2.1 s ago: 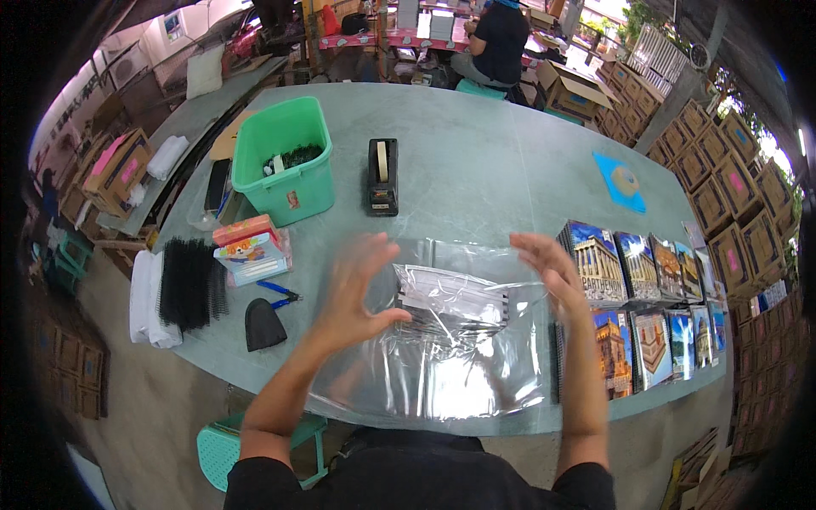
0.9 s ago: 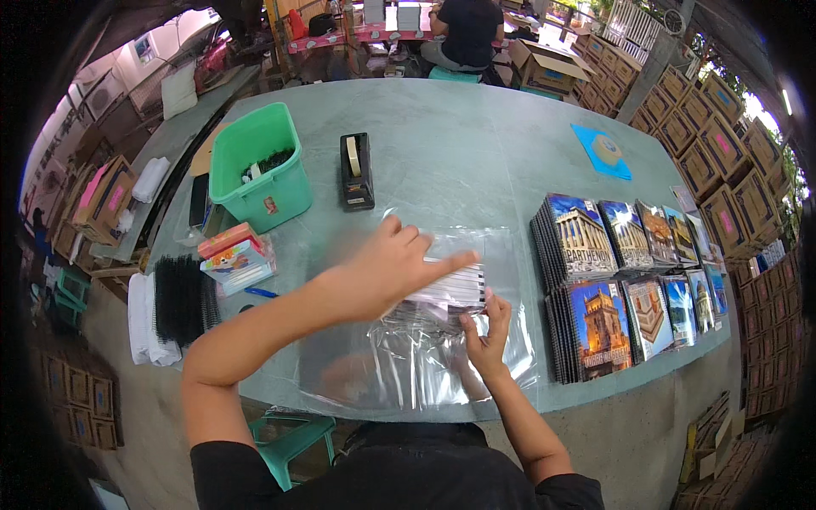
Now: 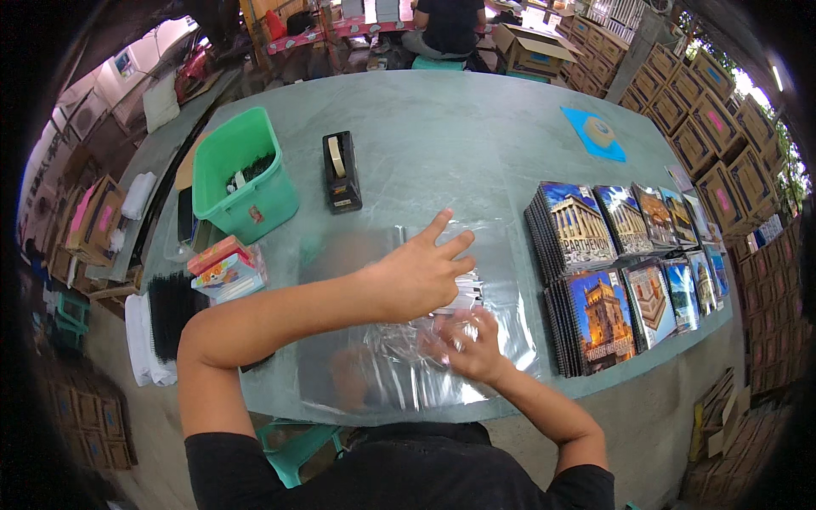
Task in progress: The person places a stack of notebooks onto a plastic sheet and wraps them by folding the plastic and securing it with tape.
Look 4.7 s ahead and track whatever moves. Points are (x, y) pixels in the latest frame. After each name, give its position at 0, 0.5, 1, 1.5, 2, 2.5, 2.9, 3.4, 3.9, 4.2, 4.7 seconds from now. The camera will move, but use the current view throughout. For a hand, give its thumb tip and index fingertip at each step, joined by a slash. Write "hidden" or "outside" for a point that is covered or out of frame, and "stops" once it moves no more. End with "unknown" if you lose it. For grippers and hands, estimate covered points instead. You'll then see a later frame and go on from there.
stack of spiral notebooks: (446, 300) (436, 293) (416, 291) (411, 290) (412, 291) (418, 288) (416, 288) (411, 304) (408, 315) (409, 315) (405, 300)
clear plastic wrapping sheet: (431, 326) (433, 313) (418, 311) (417, 328) (421, 309) (419, 294) (421, 303) (407, 307) (405, 313) (405, 317) (406, 309)
piece of clear tape: hidden hidden hidden hidden hidden hidden hidden hidden hidden (331, 205) (413, 332)
left hand: (430, 299)/(428, 293) (430, 287)/(425, 282) (411, 260)/(408, 240) (444, 269)/(440, 250) (404, 319)/(402, 289) (410, 283)/(401, 241) (407, 316)/(409, 298) (391, 286)/(393, 271) (339, 186)/(341, 196) (322, 204)/(320, 213) (419, 327)/(421, 332)
right hand: (437, 349)/(427, 343) (454, 323)/(448, 305) (445, 320)/(437, 304) (449, 318)/(444, 306) (440, 305)/(448, 301) (436, 280)/(454, 255) (454, 310)/(436, 282) (438, 332)/(407, 289) (443, 343)/(404, 298) (444, 337)/(404, 296) (438, 327)/(402, 285)

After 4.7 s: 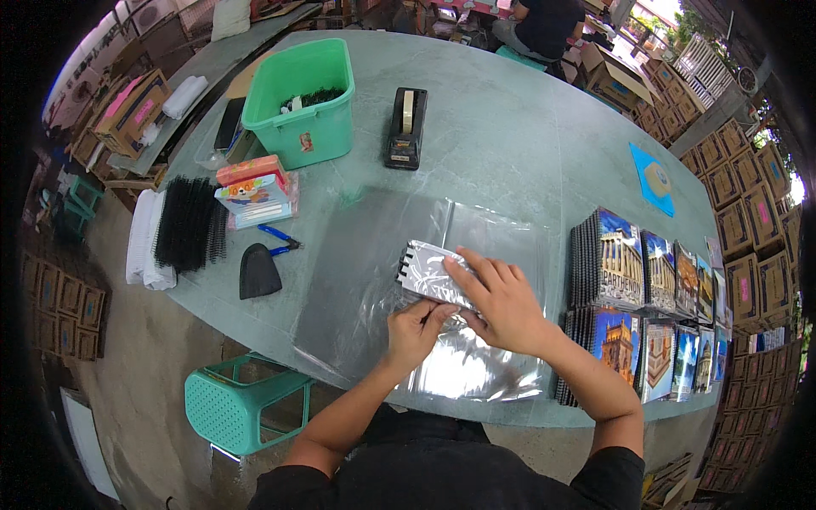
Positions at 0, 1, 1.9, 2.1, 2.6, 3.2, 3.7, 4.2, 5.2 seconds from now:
stack of spiral notebooks: (444, 277) (462, 282) (487, 282) (497, 280) (496, 290) (485, 281) (496, 294) (496, 281) (477, 283)
clear plastic wrapping sheet: (444, 286) (455, 309) (492, 290) (490, 292) (487, 297) (476, 290) (483, 308) (483, 293) (470, 294)
left hand: (448, 308)/(447, 314) (508, 380)/(515, 372) (463, 359)/(468, 337) (487, 292)/(492, 256) (455, 346)/(500, 316) (411, 367)/(423, 356) (497, 279)/(514, 262) (470, 272)/(478, 268) (441, 306)/(450, 281)
right hand: (470, 314)/(452, 261) (436, 297)/(429, 223) (527, 326)/(553, 297) (504, 325)/(536, 299) (495, 329)/(517, 307) (507, 324)/(510, 297) (498, 325)/(490, 294) (498, 326)/(489, 295) (489, 321)/(485, 299)

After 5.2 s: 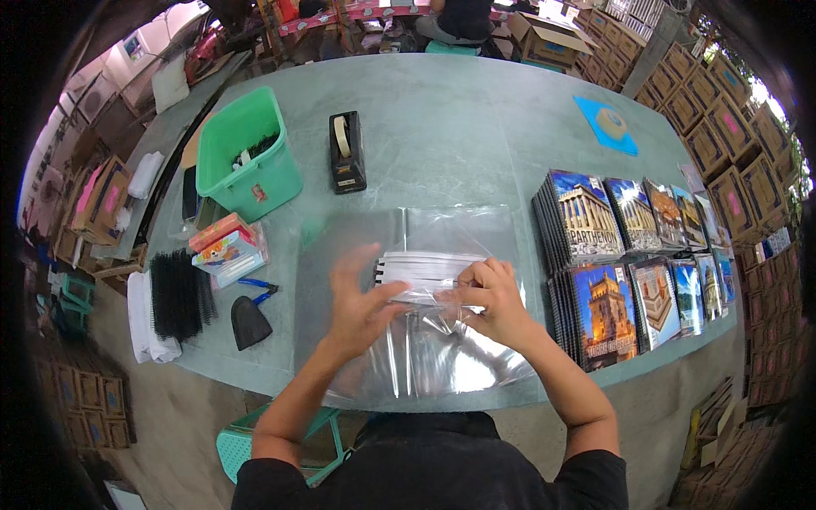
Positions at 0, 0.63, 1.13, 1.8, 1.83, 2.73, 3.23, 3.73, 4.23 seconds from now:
stack of spiral notebooks: (430, 280) (437, 280) (435, 282) (424, 289) (423, 291) (422, 290) (423, 292) (424, 288) (426, 309)
clear plastic wrapping sheet: (431, 292) (437, 283) (438, 288) (429, 300) (428, 303) (429, 303) (430, 304) (425, 293) (423, 313)
piece of clear tape: hidden hidden hidden hidden hidden hidden (355, 190) (402, 334) (393, 335)
left hand: (407, 310)/(406, 286) (425, 279)/(427, 241) (422, 326)/(431, 311) (351, 136)/(340, 127) (351, 135)/(338, 128) (349, 151)/(344, 165) (353, 184)/(357, 191) (392, 311)/(399, 321) (402, 337)/(399, 346)
right hand: (460, 312)/(448, 294) (459, 273)/(467, 249) (483, 315)/(462, 285) (461, 328)/(432, 299) (462, 330)/(433, 300) (460, 333)/(433, 303) (465, 333)/(437, 303) (458, 318)/(430, 289) (444, 322)/(431, 305)

